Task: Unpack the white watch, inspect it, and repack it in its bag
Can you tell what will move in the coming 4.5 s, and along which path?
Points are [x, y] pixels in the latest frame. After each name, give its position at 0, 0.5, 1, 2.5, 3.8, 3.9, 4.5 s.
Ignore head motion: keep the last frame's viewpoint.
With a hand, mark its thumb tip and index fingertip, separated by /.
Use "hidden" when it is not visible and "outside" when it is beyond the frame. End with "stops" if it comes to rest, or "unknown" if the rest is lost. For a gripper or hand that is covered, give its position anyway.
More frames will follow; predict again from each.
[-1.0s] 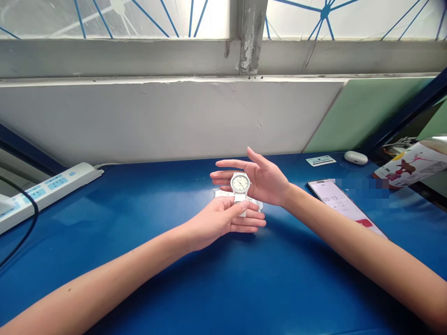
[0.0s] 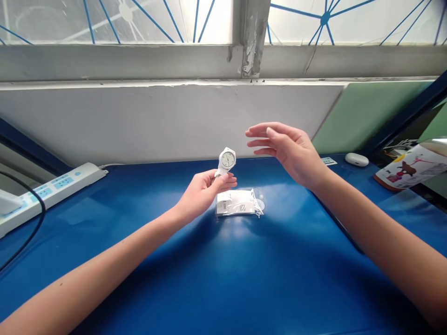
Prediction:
white wristwatch: [227, 160] [241, 195] [248, 198] hidden hidden hidden hidden
left hand: [231, 173]/[235, 177] [235, 201]/[244, 188] [241, 207]/[250, 194] [243, 209]/[241, 193] [242, 208]/[240, 195] [242, 209]/[240, 195] [243, 213]/[242, 195]
right hand: [264, 130]/[249, 132] [257, 203]/[248, 192] [258, 215]/[248, 199] [264, 205]/[254, 194] [262, 213]/[254, 201] [259, 219]/[250, 201] [268, 200]/[261, 191]

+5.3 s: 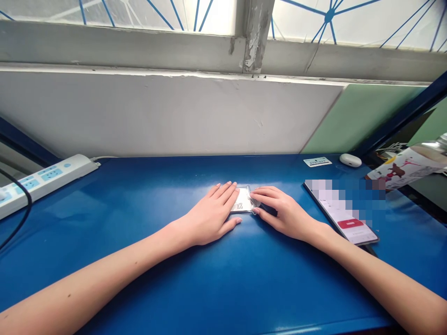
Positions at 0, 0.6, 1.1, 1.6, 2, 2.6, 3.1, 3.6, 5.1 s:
clear plastic bag with white label: [238, 200] [238, 200] [239, 200] [239, 202] [240, 200] [239, 201] [240, 201] [241, 202] [245, 208]
left hand: [241, 220]/[241, 193] [240, 221]/[241, 193] [241, 220]/[240, 193] [240, 220]/[241, 192] [239, 215]/[242, 193] [240, 216]/[242, 194] [239, 216]/[240, 191] [241, 214]/[242, 193] [246, 233]/[239, 188]
right hand: [256, 210]/[247, 198] [257, 210]/[245, 199] [254, 211]/[244, 196] [242, 223]/[240, 199] [251, 202]/[243, 197] [250, 206]/[241, 198] [249, 210]/[240, 197] [264, 199]/[247, 191] [253, 227]/[247, 190]

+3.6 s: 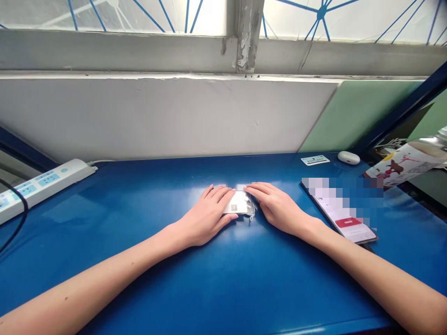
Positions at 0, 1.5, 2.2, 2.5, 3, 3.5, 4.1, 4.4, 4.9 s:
left hand: [237, 215]/[238, 194] [243, 234]/[235, 189] [241, 231]/[234, 189] [234, 230]/[235, 189] [235, 229]/[234, 188] [235, 227]/[234, 187] [227, 208]/[231, 184] [222, 197]/[227, 186] [226, 201]/[229, 186]
right hand: [261, 199]/[243, 191] [250, 228]/[243, 190] [249, 229]/[244, 188] unknown

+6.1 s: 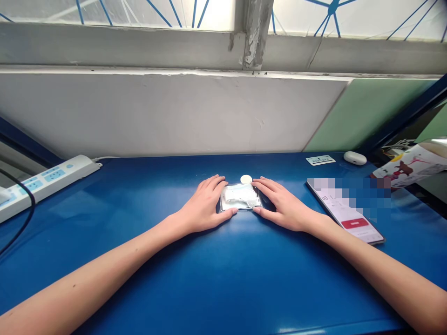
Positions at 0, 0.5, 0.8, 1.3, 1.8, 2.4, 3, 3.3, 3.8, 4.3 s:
left hand: [236, 211]/[229, 185] [235, 207]/[230, 184] [234, 203]/[232, 187] [233, 211]/[230, 174] [236, 217]/[230, 188] [235, 211]/[230, 187] [238, 214]/[232, 187] [237, 215]/[233, 186] [237, 219]/[235, 192] [236, 217]/[237, 194]
right hand: [255, 210]/[252, 184] [256, 209]/[251, 184] [263, 198]/[249, 191] [264, 190]/[255, 185] [264, 195]/[254, 185] [259, 202]/[254, 183] [257, 207]/[254, 183] [255, 207]/[253, 183] [260, 201]/[250, 189] [262, 201]/[247, 187]

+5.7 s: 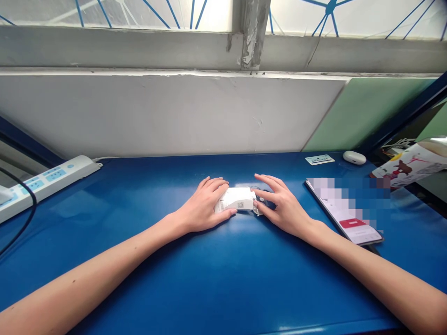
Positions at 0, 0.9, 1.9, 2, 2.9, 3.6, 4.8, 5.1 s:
white wristwatch: hidden [250, 196] [257, 197] [257, 197] [282, 170] [265, 183] [248, 164] [244, 160]
left hand: [234, 213]/[234, 191] [233, 210]/[230, 190] [233, 210]/[230, 191] [233, 209]/[231, 191] [232, 207]/[229, 192] [234, 204]/[224, 167] [256, 196]/[262, 204] [248, 189]/[254, 193]
right hand: [255, 203]/[248, 193] [258, 202]/[251, 197] [261, 205]/[254, 195] [261, 205]/[253, 192] [287, 171]/[280, 171] [270, 187]/[264, 182] [242, 163]/[232, 173] [241, 159]/[224, 163]

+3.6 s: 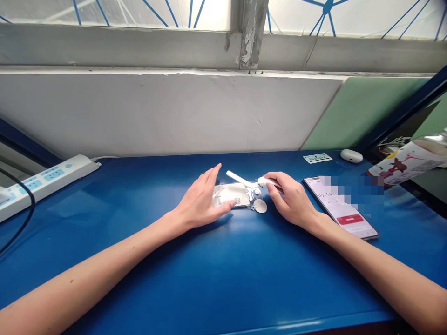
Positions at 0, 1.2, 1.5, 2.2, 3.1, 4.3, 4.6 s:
white wristwatch: [263, 181] [247, 163] [242, 158] [234, 160] [242, 177] [250, 155] [241, 156]
left hand: [233, 202]/[223, 166] [254, 194]/[261, 202] [247, 187]/[253, 191] [246, 190]/[254, 196] [247, 195]/[252, 198] [272, 230]/[274, 213] [246, 187]/[248, 180]
right hand: [268, 185]/[263, 181] [241, 161]/[231, 171] [239, 157]/[223, 161] [233, 155]/[218, 162] [239, 148]/[233, 161] [254, 141]/[236, 140] [239, 146]/[233, 147]

